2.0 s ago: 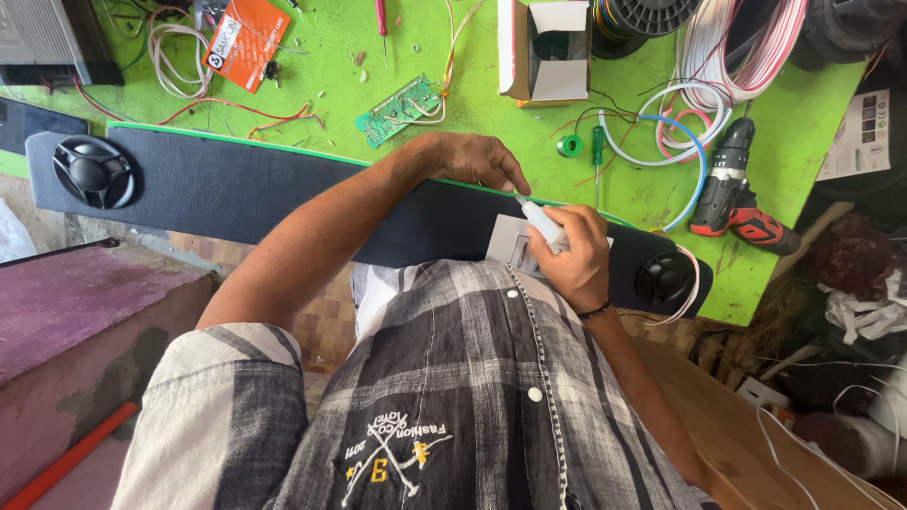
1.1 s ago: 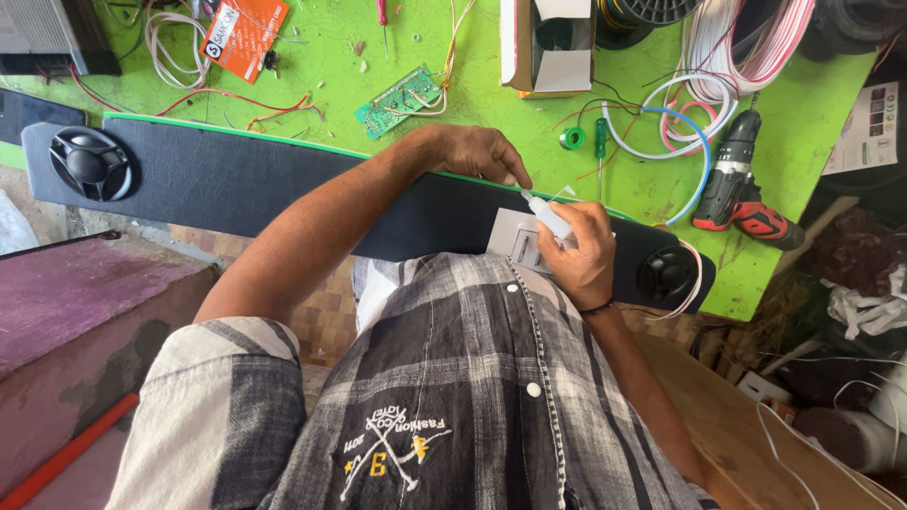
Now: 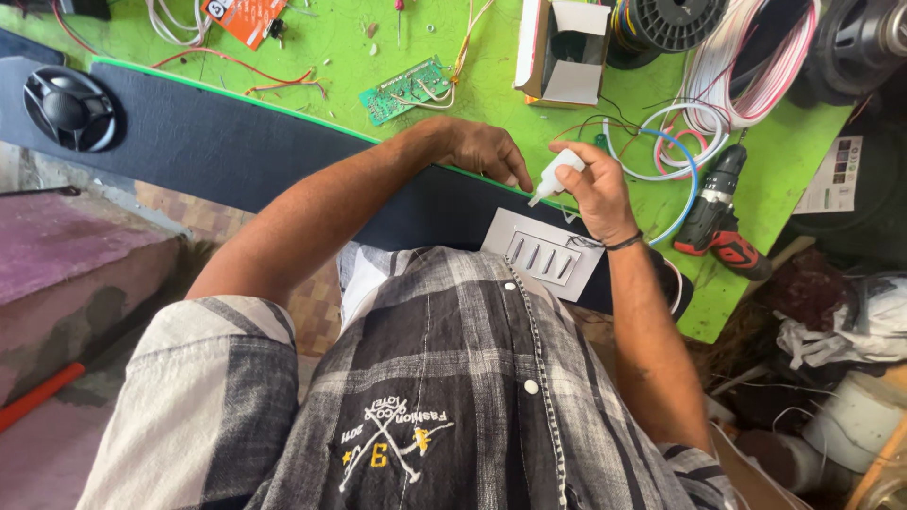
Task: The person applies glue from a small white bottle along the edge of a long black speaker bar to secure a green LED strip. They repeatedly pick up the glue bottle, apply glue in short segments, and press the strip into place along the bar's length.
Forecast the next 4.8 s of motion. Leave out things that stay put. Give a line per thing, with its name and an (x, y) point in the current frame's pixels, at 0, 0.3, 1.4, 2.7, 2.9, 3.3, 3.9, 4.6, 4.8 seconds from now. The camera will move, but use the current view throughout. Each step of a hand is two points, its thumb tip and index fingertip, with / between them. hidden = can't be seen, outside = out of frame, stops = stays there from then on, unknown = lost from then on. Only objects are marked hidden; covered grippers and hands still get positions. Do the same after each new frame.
small white glue bottle: (558, 173) (554, 167) (552, 169) (551, 179) (551, 177) (548, 175) (552, 174) (568, 170) (567, 189)
right hand: (563, 169)/(555, 147) (555, 167)/(553, 138) (558, 167)/(560, 135) (548, 186)/(560, 155) (546, 185)/(559, 151) (544, 182)/(557, 149) (544, 181)/(562, 147) (566, 171)/(577, 147) (571, 191)/(585, 171)

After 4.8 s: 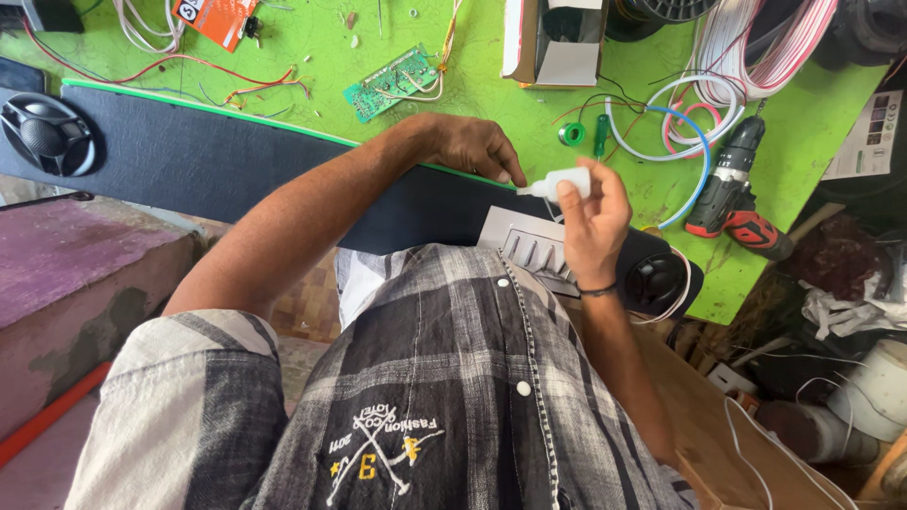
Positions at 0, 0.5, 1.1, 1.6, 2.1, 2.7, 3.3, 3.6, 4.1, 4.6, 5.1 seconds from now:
small white glue bottle: (563, 184) (618, 162) (541, 141) (509, 149) stops
long black speaker bar: (351, 197) (363, 201) (391, 209) (392, 208) (398, 210) (407, 212) (407, 214) (409, 214) (410, 215) (412, 218) (420, 223)
green LED strip: (353, 143) (364, 149) (409, 159) (413, 164) (416, 164) (423, 165) (423, 166) (425, 166) (426, 167) (427, 168) (432, 172)
left hand: (504, 186)/(520, 186) (498, 186)/(516, 190) (495, 185)/(511, 187) (496, 186)/(514, 188) (494, 184)/(512, 187) (493, 183)/(508, 186) (490, 184)/(505, 186) (493, 182)/(508, 184) (494, 181)/(512, 184) (469, 175)/(492, 181) (451, 185)/(476, 177)
right hand: (567, 186)/(582, 162) (612, 177)/(611, 153) (534, 143)/(541, 123) (527, 135)/(534, 133) (536, 205)/(534, 194) (580, 219)/(580, 208) (545, 211)/(544, 199) (545, 206)/(542, 196) (546, 207)/(546, 197) stops

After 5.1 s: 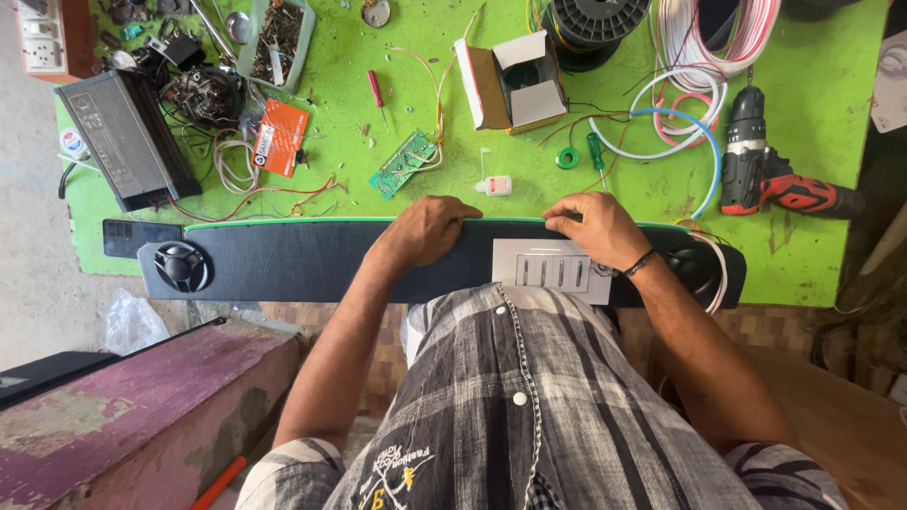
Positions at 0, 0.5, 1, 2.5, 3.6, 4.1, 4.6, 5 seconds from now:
long black speaker bar: (439, 262) (441, 263) (438, 261) (432, 261) (416, 258) stops
left hand: (455, 224)/(477, 213) (459, 231)/(485, 214) (475, 205)/(479, 202) (538, 225)/(541, 215) (547, 224)/(561, 213) stops
right hand: (550, 224)/(550, 217) (550, 225)/(550, 218) (550, 223)/(550, 216) (583, 226)/(583, 218) (612, 225)/(610, 220) (679, 228)/(668, 220) (682, 228)/(679, 222) (574, 176)/(575, 148)

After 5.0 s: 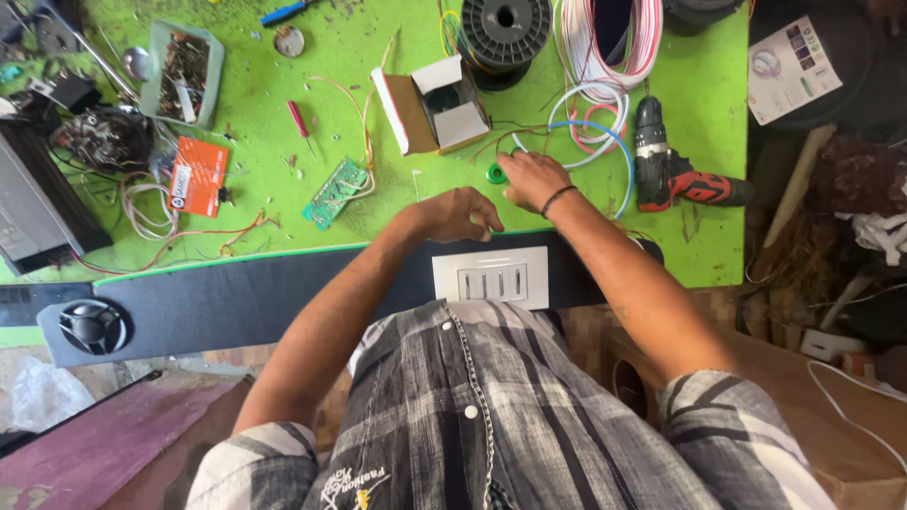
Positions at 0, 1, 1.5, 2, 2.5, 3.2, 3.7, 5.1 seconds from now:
small white glue bottle: hidden (427, 211) (569, 223) (527, 265) (524, 264) (522, 262) (537, 258) (539, 254)
long black speaker bar: (361, 288) (341, 316) (338, 290) stops
green LED strip: (364, 244) (343, 282) (350, 248) stops
left hand: (483, 240)/(495, 228) (492, 264)/(508, 263) (492, 241)/(503, 233) (488, 237)/(506, 232) stops
right hand: (505, 190)/(502, 164) (438, 222)/(431, 202) (559, 239)/(567, 214) (523, 274)/(531, 254) (520, 274)/(527, 253) (518, 270)/(524, 247) (529, 267)/(538, 244) (532, 261)/(540, 240)

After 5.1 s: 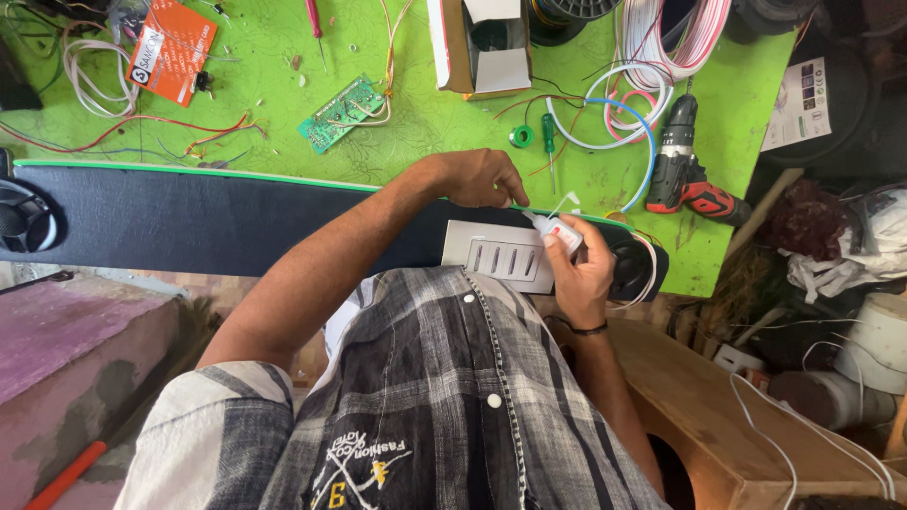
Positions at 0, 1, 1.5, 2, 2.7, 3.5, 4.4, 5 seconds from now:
small white glue bottle: (558, 232) (552, 232) (591, 217) (596, 200) (635, 165) (595, 162) (582, 178) (582, 178)
long black speaker bar: (333, 231) (333, 231) (333, 232) (330, 227) (337, 233) (374, 236) (360, 236) (378, 241)
green LED strip: (349, 186) (348, 185) (348, 188) (346, 184) (345, 184) (375, 190) (363, 188) (380, 194)
left hand: (500, 204)/(524, 204) (501, 204)/(523, 203) (502, 207)/(523, 204) (501, 205)/(521, 202) (499, 206)/(516, 204) (495, 203)/(509, 202) (491, 205)/(492, 201) (474, 219)/(498, 204)
right hand: (550, 238)/(562, 218) (541, 238)/(556, 215) (589, 227)/(598, 205) (592, 214)/(603, 191) (623, 175)/(639, 154) (590, 175)/(598, 145) (535, 222)/(530, 208) (517, 236)/(513, 211)

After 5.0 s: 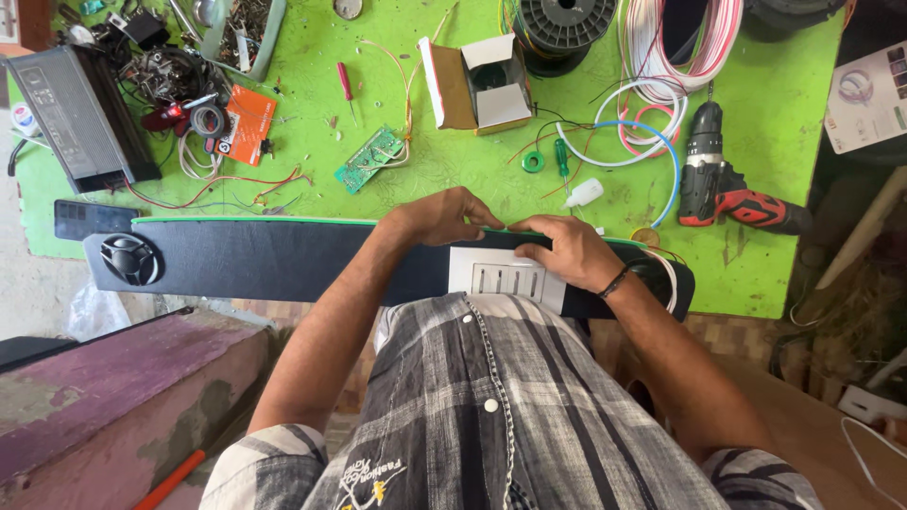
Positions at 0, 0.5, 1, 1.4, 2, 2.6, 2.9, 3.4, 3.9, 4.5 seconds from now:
small white glue bottle: (584, 193) (584, 193) (584, 193) (584, 193) (586, 192) (620, 172) (600, 265) (607, 205) (614, 230) outside
long black speaker bar: (390, 264) (390, 265) (388, 265) (389, 263) (377, 271) (371, 263) (368, 263) (360, 233) (368, 258) (367, 258)
green LED strip: (390, 222) (393, 223) (390, 222) (391, 220) (390, 230) (382, 220) (378, 220) (358, 201) (372, 213) (375, 216)
left hand: (478, 240)/(501, 225) (473, 241)/(492, 221) (473, 241)/(492, 225) (474, 239)/(491, 219) (486, 252)/(491, 237) (484, 243)/(492, 227) (480, 242)/(491, 228) (517, 225)/(519, 214) (507, 235)/(516, 221) (495, 238)/(510, 222)
right hand: (517, 254)/(515, 230) (514, 258)/(509, 218) (522, 256)/(507, 225) (516, 261)/(509, 225) (604, 208)/(594, 180) (606, 195)/(620, 163) (613, 283)/(602, 246) (601, 215)/(594, 195) (621, 244)/(618, 224) (891, 161)/(861, 117)

